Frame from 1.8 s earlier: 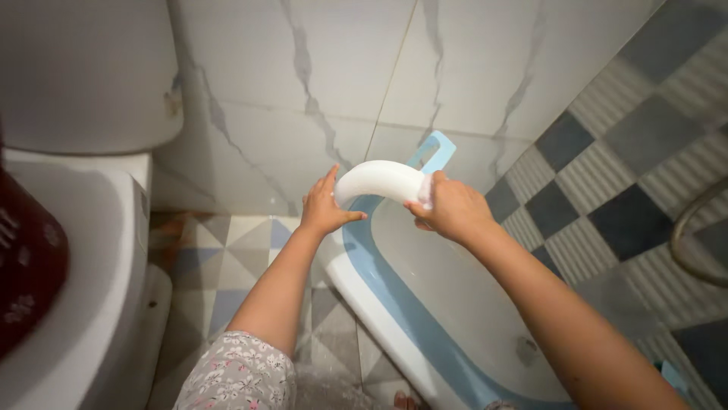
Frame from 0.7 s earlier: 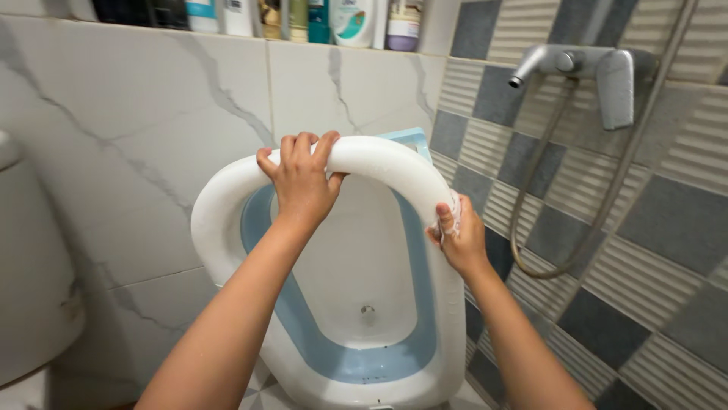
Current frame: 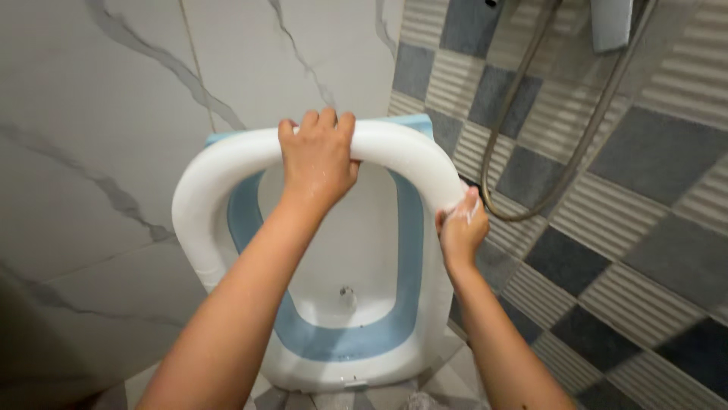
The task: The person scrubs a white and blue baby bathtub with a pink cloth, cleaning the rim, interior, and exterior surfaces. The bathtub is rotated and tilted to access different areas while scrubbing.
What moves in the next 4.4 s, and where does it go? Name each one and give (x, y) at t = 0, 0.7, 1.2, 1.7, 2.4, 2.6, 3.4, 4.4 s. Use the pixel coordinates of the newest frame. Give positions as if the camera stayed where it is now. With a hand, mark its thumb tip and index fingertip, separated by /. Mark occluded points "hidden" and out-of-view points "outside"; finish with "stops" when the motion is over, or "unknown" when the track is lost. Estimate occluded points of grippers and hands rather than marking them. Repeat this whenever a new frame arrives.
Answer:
white and blue baby bathtub: (328, 251) (328, 248) (323, 253) (326, 259) (324, 264) (325, 264) (316, 254) (313, 255)
pink cloth: (461, 207) (433, 142) (440, 158) (408, 147) (402, 148) (413, 144) (358, 156) (319, 160)
left hand: (347, 156)/(345, 132) (361, 150)/(357, 127) (376, 159)/(377, 135) (376, 159)/(377, 137) (381, 169)/(379, 139) (371, 177)/(375, 127) (299, 168)/(274, 153) (303, 161)/(275, 156)
right hand: (473, 188)/(449, 187) (424, 151)/(427, 133) (442, 145)/(439, 140) (420, 132)/(413, 136) (408, 127)/(408, 137) (409, 124)/(409, 139) (353, 136)/(356, 136) (325, 145)/(328, 144)

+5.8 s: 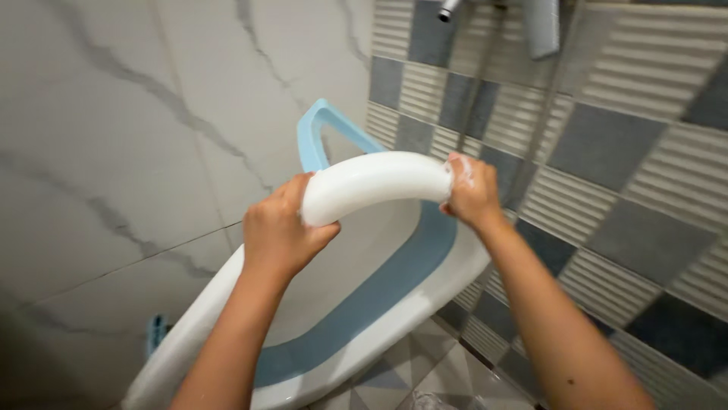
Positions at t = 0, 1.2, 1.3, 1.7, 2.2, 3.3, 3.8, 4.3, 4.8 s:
white and blue baby bathtub: (330, 279) (364, 281) (362, 281) (358, 288) (353, 297) (361, 296) (357, 307) (349, 300) (353, 319)
pink cloth: (455, 177) (455, 215) (474, 221) (461, 223) (445, 209) (410, 207) (389, 213) (448, 206) (418, 232)
left hand: (328, 219)/(315, 178) (352, 243)/(341, 198) (352, 242)/(341, 198) (360, 243)/(351, 199) (363, 243)/(355, 199) (359, 245)/(351, 199) (372, 248)/(363, 207) (367, 250)/(359, 205) (327, 326)/(315, 270)
right hand: (452, 152)/(441, 175) (448, 194)/(437, 186) (464, 199)/(455, 192) (463, 197)/(457, 194) (444, 187)/(438, 183) (419, 198)/(417, 188) (406, 203)/(404, 199) (441, 192)/(434, 197) (406, 215)/(411, 229)

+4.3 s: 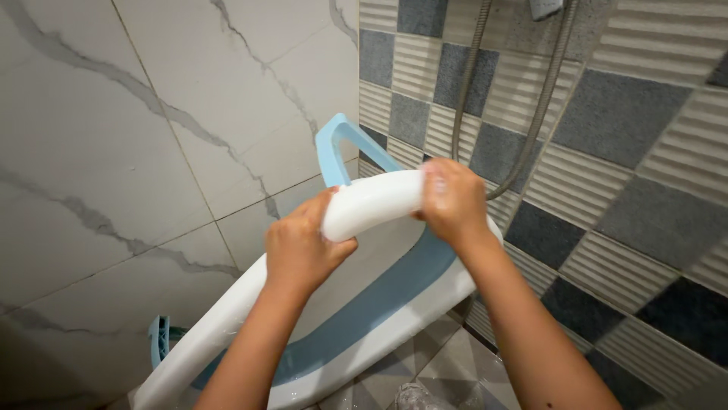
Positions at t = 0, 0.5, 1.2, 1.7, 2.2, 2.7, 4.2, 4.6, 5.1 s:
white and blue baby bathtub: (332, 292) (338, 309) (301, 342) (304, 346) (300, 350) stops
pink cloth: (433, 186) (402, 216) (456, 263) (467, 273) (448, 284) (425, 287) (443, 282) (422, 288) (431, 290)
left hand: (349, 237)/(337, 190) (312, 314)/(296, 259) (323, 322)/(326, 294) (344, 327)/(351, 297) (349, 328)/(353, 299) (352, 331)/(355, 303) stops
right hand: (426, 172)/(419, 176) (388, 198)/(395, 212) (451, 244)/(448, 261) (465, 257)/(465, 264) (451, 273)/(456, 273) (422, 288)/(427, 283) (436, 280)/(432, 272) (417, 287)/(417, 279) (434, 294)/(430, 279)

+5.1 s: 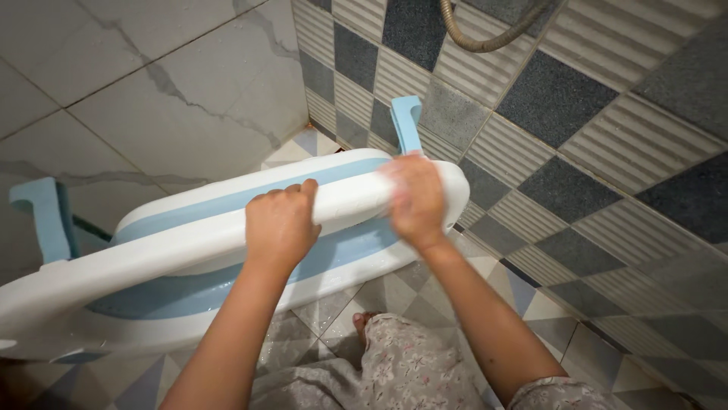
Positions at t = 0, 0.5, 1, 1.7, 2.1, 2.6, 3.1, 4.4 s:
white and blue baby bathtub: (233, 248) (239, 248) (248, 251) (240, 260) (245, 262) (241, 259) (234, 255) (226, 248)
pink cloth: (397, 180) (372, 184) (359, 192) (336, 209) (272, 219) (275, 216) (341, 188) (239, 196)
left hand: (306, 223)/(305, 200) (306, 223)/(307, 200) (250, 260)/(218, 193) (202, 257)/(193, 240) (204, 254)/(196, 238) (202, 250)/(195, 234) (173, 265)/(149, 218) (85, 259)/(48, 236)
right hand: (400, 185)/(396, 166) (379, 179)/(377, 167) (355, 198)/(357, 178) (326, 209)/(325, 196) (281, 224)/(279, 210) (271, 220)/(268, 204) (340, 214)/(336, 168) (241, 225)/(223, 182)

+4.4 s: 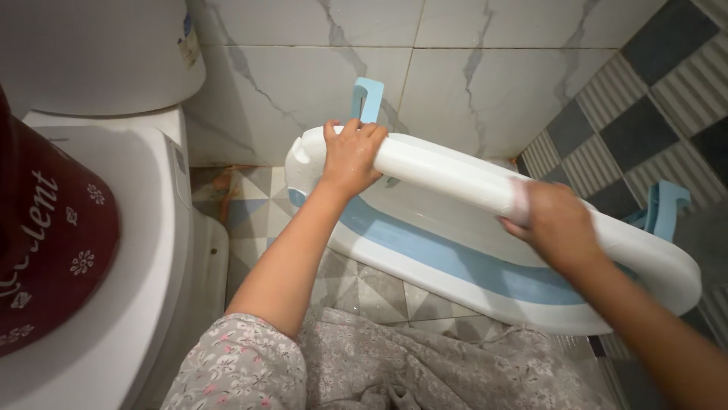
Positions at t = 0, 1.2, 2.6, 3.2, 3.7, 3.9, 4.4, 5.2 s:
white and blue baby bathtub: (472, 230) (469, 219) (481, 235) (524, 269) (526, 268) (572, 266) (659, 231) (637, 229)
pink cloth: (519, 203) (469, 169) (631, 330) (631, 379) (679, 392) outside outside outside
left hand: (377, 166)/(384, 138) (332, 170)/(303, 126) (574, 275)/(604, 237) (644, 308)/(656, 275) (622, 301)/(640, 268) (641, 264)/(662, 215) (686, 124)/(675, 69) (663, 118)/(660, 67)
right hand: (497, 223)/(516, 185) (451, 193)/(468, 156) (634, 341)/(648, 319) (634, 365)/(640, 375) (692, 383)/(698, 395) outside outside outside

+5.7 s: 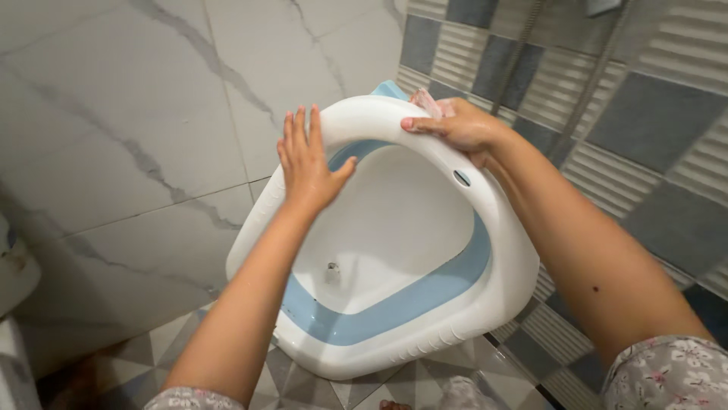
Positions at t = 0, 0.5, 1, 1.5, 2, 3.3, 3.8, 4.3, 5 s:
white and blue baby bathtub: (381, 237) (382, 236) (318, 213) (302, 198) (301, 203) (306, 203) (303, 209) (312, 212) (310, 216)
pink cloth: (429, 106) (405, 64) (377, 79) (316, 82) (313, 78) (349, 62) (310, 69) (306, 94) (341, 65)
left hand: (354, 162)/(315, 108) (428, 157)/(396, 138) (289, 105)/(295, 111) (273, 60)/(273, 73) (273, 62)/(274, 73) (266, 32)/(271, 65) (282, 49)/(270, 79) (280, 52)/(273, 74) (286, 89)/(278, 102)
right hand: (404, 124)/(407, 123) (386, 77)/(390, 79) (384, 55)/(379, 64) (332, 85)/(324, 78) (317, 81)/(303, 78) (343, 38)/(350, 43) (304, 68)/(311, 63) (336, 113)/(316, 100) (346, 64)/(339, 55)

